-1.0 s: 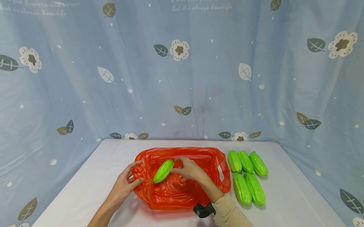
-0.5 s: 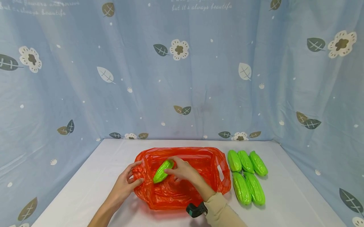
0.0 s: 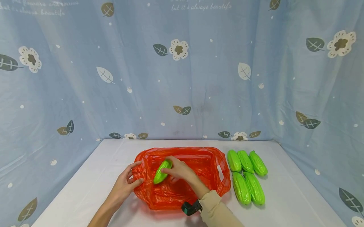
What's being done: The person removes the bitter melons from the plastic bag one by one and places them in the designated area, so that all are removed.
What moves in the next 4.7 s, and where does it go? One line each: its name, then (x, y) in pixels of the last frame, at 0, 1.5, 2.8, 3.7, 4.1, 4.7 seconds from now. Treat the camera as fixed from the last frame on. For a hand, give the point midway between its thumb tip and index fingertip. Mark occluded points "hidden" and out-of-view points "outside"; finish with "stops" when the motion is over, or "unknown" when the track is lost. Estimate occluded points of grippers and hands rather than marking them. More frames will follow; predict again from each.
green bitter melon: (163, 172) (169, 176) (185, 172) (208, 167) (219, 168) (236, 171)
right hand: (161, 166) (166, 169) (181, 165) (205, 160) (217, 160) (234, 163)

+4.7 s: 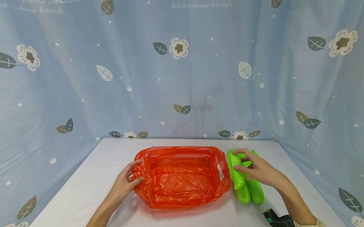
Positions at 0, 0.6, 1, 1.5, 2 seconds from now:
green bitter melon: (236, 171) (252, 176) (264, 181) (273, 188) (271, 192)
right hand: (234, 162) (248, 166) (260, 171) (270, 178) (268, 182)

